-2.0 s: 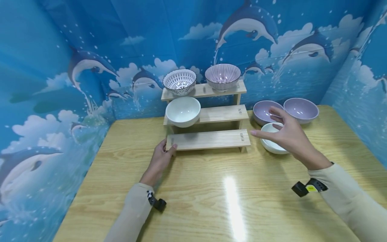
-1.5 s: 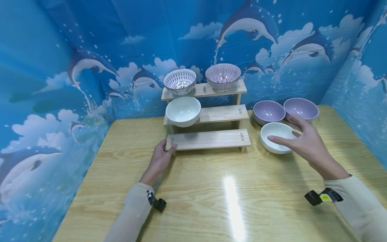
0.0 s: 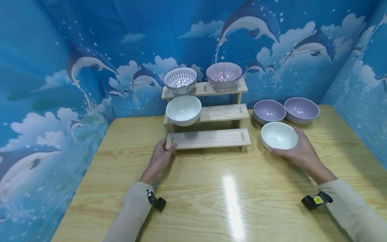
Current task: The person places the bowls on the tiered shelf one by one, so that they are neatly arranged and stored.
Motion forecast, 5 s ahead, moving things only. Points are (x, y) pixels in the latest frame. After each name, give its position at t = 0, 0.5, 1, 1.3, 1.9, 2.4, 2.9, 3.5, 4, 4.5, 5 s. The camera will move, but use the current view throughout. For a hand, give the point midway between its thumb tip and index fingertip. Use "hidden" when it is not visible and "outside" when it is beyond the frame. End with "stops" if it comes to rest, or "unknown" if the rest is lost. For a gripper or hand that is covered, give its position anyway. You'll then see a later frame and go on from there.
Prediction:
white bowl: (279, 138) (280, 138) (281, 134) (280, 132) (276, 123) (271, 117) (262, 113) (252, 111) (245, 110) (236, 109) (230, 108)
right hand: (280, 138) (281, 137) (283, 135) (281, 133) (277, 125) (271, 118) (264, 113) (254, 110) (247, 109) (238, 108) (230, 107)

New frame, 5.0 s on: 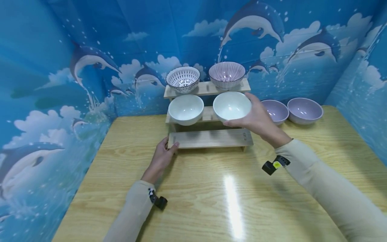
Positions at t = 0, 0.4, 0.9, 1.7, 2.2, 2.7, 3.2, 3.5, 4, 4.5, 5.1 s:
right hand: (233, 106) (229, 106) (227, 105) (245, 99) (265, 106) (280, 114) (280, 118) (273, 117) (271, 113) (272, 109) (270, 109)

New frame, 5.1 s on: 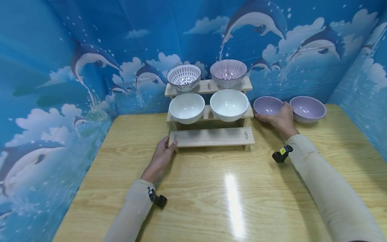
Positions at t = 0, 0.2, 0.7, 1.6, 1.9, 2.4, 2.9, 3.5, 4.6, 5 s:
plain purple bowl: (268, 108) (269, 109) (270, 112) (280, 120) (279, 125) (274, 134) (260, 142) (233, 145) (199, 140) (194, 137)
right hand: (272, 108) (272, 108) (275, 112) (282, 119) (282, 124) (277, 133) (262, 141) (236, 145) (202, 139) (194, 135)

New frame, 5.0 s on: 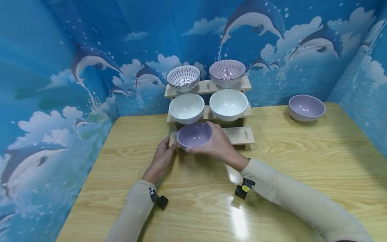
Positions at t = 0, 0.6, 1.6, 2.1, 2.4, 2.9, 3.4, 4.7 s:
right hand: (194, 135) (190, 134) (190, 135) (200, 136) (209, 137) (235, 138) (275, 129) (310, 110)

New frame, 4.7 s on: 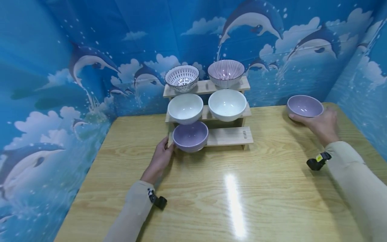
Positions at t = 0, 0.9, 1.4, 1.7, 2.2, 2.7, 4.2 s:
plain purple bowl: (305, 108) (304, 107) (303, 109) (302, 109) (295, 117) (280, 126) (241, 135)
right hand: (308, 110) (306, 106) (304, 108) (303, 109) (296, 117) (283, 125) (243, 134)

